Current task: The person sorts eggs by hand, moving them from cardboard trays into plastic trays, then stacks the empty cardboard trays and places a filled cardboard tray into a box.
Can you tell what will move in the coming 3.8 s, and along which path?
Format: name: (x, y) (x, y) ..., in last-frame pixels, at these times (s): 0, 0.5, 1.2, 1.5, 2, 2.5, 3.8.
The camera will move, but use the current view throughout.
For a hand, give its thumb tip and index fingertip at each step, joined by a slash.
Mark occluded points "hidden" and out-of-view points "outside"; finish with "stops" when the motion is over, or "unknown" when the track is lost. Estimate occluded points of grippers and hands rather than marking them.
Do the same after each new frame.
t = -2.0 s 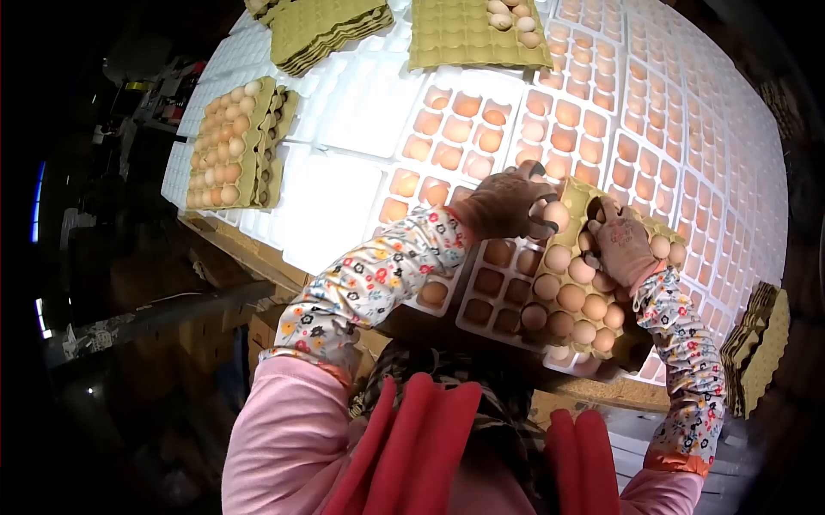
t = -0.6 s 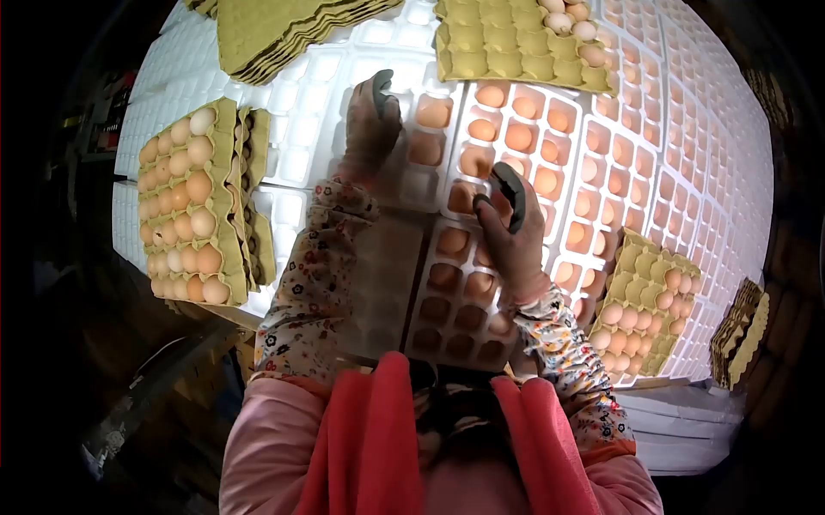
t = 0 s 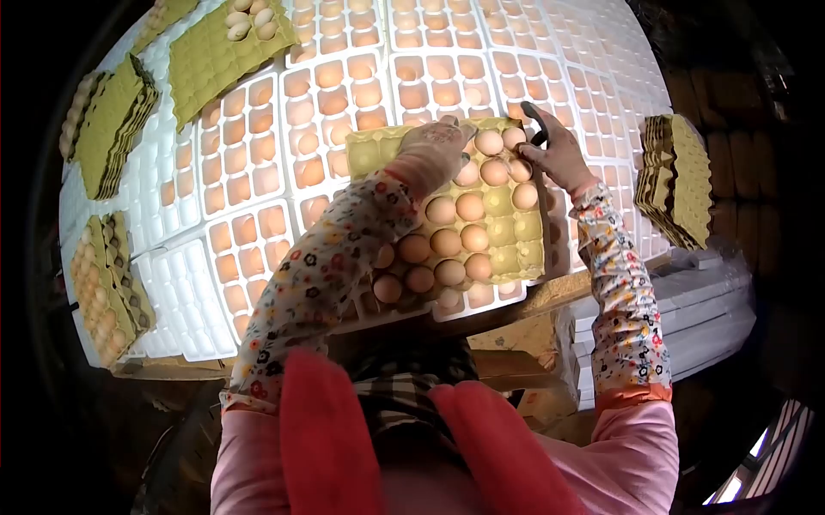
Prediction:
brown egg: (467, 171) (446, 115) (443, 68) (443, 68) (443, 68) (443, 68) (426, 59)
brown egg: (514, 138) (564, 175) (550, 161) (531, 148) hidden hidden hidden
brown egg: hidden (487, 166) (482, 174) (481, 159) (224, 273) hidden hidden
brown egg: (520, 169) (520, 169) (520, 169) (520, 171) (450, 180) (166, 211) hidden
left hand: (465, 154)/(467, 129) (457, 96)/(462, 98) (480, 192)/(467, 156) (497, 177)/(486, 147) (237, 278)/(214, 266) (140, 245)/(133, 234) (184, 245)/(163, 229)
right hand: (525, 141)/(524, 111) (581, 145)/(569, 149) (548, 197)/(549, 158) (530, 191)/(525, 157) (460, 189)/(453, 177) (160, 226)/(160, 203) (417, 61)/(428, 46)

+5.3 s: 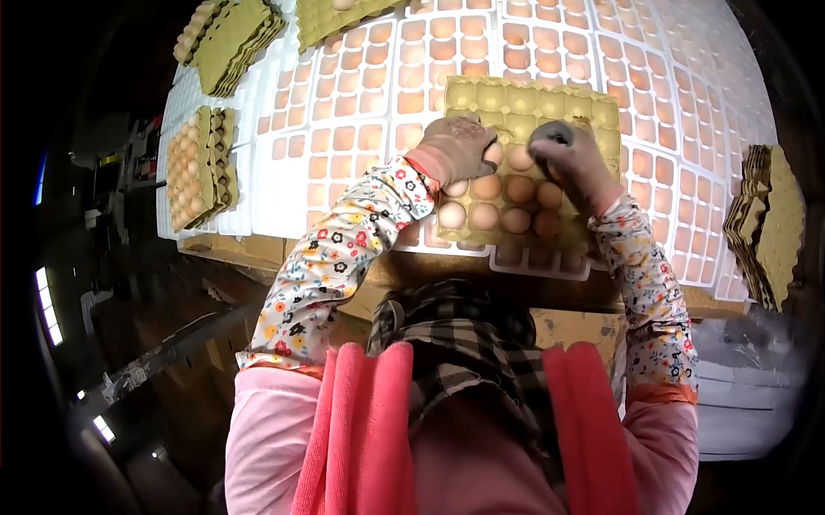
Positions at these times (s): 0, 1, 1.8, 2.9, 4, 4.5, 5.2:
brown egg: (520, 157) (279, 210) hidden hidden hidden hidden hidden
brown egg: (491, 152) (272, 219) hidden hidden hidden hidden hidden
brown egg: hidden hidden (496, 223) (559, 228) (247, 153) hidden hidden
left hand: (493, 172)/(485, 141) (291, 234)/(280, 217) (405, 219)/(404, 187) (522, 203)/(525, 168) (217, 228)/(230, 215) (249, 108)/(258, 91) (192, 236)/(184, 217)
right hand: (538, 151)/(533, 146) (282, 222)/(283, 196) (459, 244)/(483, 212) (544, 235)/(553, 208) (243, 162)/(253, 137) (255, 79)/(262, 73) (248, 179)/(250, 161)

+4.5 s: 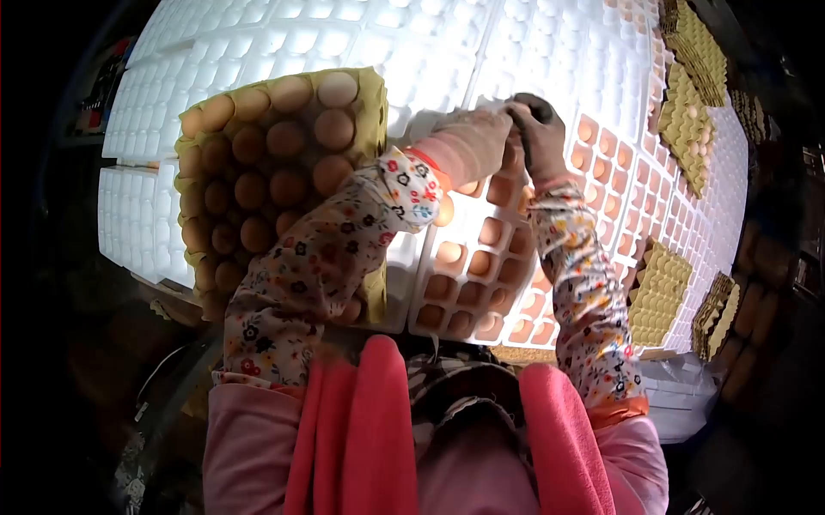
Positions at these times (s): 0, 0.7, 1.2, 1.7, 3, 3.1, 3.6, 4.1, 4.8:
brown egg: (343, 303) (343, 303) (362, 304) hidden hidden hidden hidden hidden hidden
brown egg: (298, 268) (298, 268) (249, 283) (236, 233) hidden hidden hidden hidden hidden
brown egg: (339, 271) (339, 271) (339, 271) (372, 256) hidden hidden hidden hidden hidden
brown egg: (333, 173) (333, 173) (333, 173) (333, 173) (333, 173) (333, 173) (327, 179) (335, 215) hidden
brown egg: (334, 129) (334, 129) (334, 129) (334, 129) (334, 129) (334, 129) (334, 129) (331, 152) (439, 81)
left hand: (490, 155)/(494, 123) (417, 397)/(418, 380) (253, 326)/(241, 288) (212, 286)/(222, 233) (554, 125)/(562, 89) (499, 263)/(512, 232) (246, 220)/(251, 176) (235, 183)/(226, 145) (312, 59)/(339, 13)
right hand: (513, 109)/(514, 101) (444, 267)/(454, 239) (362, 349)/(356, 317) (357, 297)/(365, 261) (565, 78)/(564, 68) (536, 98)/(536, 85) (305, 207)/(308, 157) (278, 191)/(287, 138) (420, 80)/(436, 76)

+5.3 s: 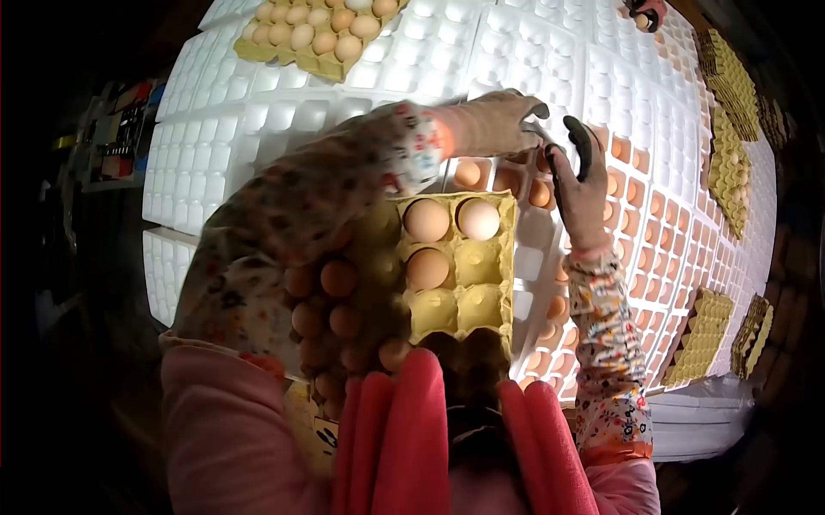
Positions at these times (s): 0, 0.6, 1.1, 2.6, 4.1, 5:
brown egg: (427, 219) (240, 225) (234, 293) hidden hidden hidden
brown egg: (291, 233) (291, 233) (237, 246) hidden hidden hidden
brown egg: hidden (336, 277) (336, 277) (336, 277) (464, 353) hidden
brown egg: hidden (392, 355) (392, 355) (392, 355) (431, 397) hidden
left hand: (536, 141)/(539, 115) (218, 214)/(253, 165) (239, 288)/(249, 238) (299, 358)/(289, 319) (322, 407)/(329, 382) (693, 154)/(695, 144)
right hand: (558, 150)/(568, 125) (417, 300)/(419, 262) (324, 279)/(331, 225) (331, 330)/(315, 276) (442, 423)/(445, 388) (710, 165)/(706, 154)

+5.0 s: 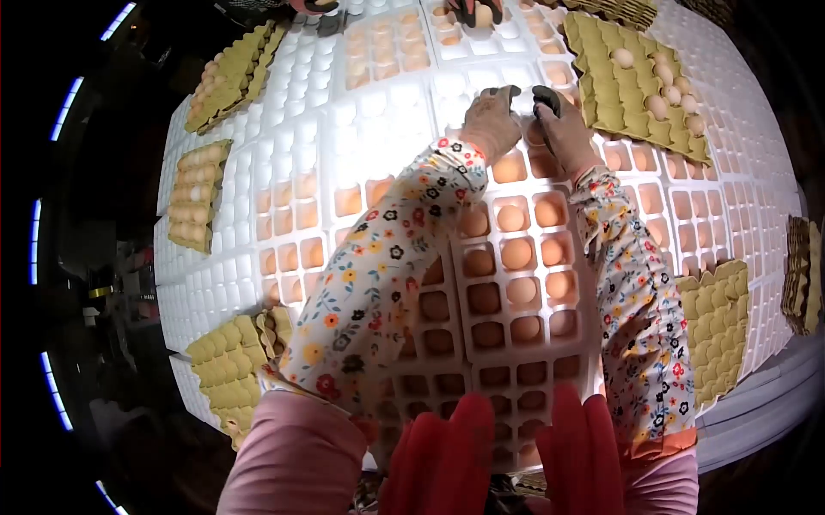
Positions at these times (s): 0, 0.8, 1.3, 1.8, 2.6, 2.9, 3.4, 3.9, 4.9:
yellow-green cardboard egg tray: (232, 373) (232, 373) (232, 373) (232, 373) (232, 373) (232, 373) (232, 373) (232, 373) (717, 398)
brown egg: (270, 460) (270, 460) (266, 465) (362, 461) hidden hidden hidden hidden hidden
brown egg: (247, 440) (247, 440) (234, 451) hidden hidden hidden hidden hidden hidden
brown egg: (258, 459) (258, 459) (258, 459) (251, 478) hidden hidden hidden hidden hidden
speckled pale egg: (236, 421) (236, 421) (236, 421) (236, 421) (236, 421) (234, 421) (232, 421) (378, 454) hidden
left hand: (510, 109)/(512, 92) (252, 472)/(237, 456) (234, 465)/(224, 437) (255, 487)/(237, 469) (335, 341)/(331, 322) (207, 415)/(197, 391) (233, 433)/(222, 418) (353, 511)/(313, 492) outside
right hand: (539, 103)/(533, 92) (250, 462)/(234, 443) (257, 482)/(248, 457) (350, 470)/(357, 455) (358, 468)/(347, 455) (353, 468)/(346, 452) (352, 456)/(355, 447) (368, 461)/(365, 447) (686, 449)/(694, 430)

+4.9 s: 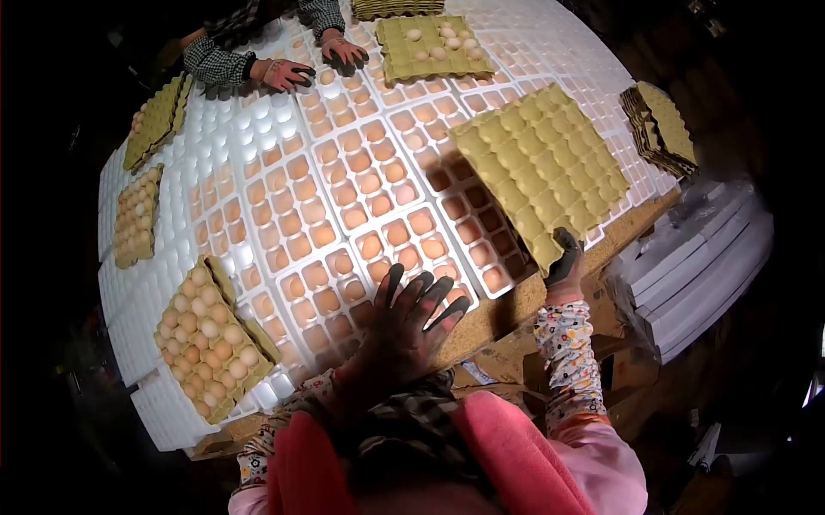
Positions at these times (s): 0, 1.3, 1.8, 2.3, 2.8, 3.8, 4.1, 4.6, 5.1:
yellow-green cardboard egg tray: (541, 174) (526, 182) stops
yellow-green cardboard egg tray: (214, 341) (169, 378) (173, 368) stops
brown egg: hidden hidden (184, 403) (201, 393) hidden hidden hidden hidden hidden
pale egg: hidden hidden hidden (164, 342) (164, 342) (164, 342) (164, 342) (133, 333) hidden
pale egg: hidden hidden hidden (171, 338) (171, 338) (171, 338) (171, 338) (168, 318) hidden
left hand: (446, 328)/(458, 303) (148, 391)/(150, 381) (150, 398)/(133, 387) (190, 417)/(181, 399) (178, 391)/(169, 378) (246, 381)/(246, 360) (194, 359)/(177, 339) (129, 336)/(132, 328) (136, 345)/(133, 324)
right hand: (559, 236)/(559, 223) (175, 356)/(189, 342) (182, 402)/(171, 375) (189, 382)/(187, 369) (174, 383)/(174, 365) (252, 368)/(245, 351) (206, 337)/(201, 317) (154, 325)/(155, 319) (145, 337)/(142, 321)

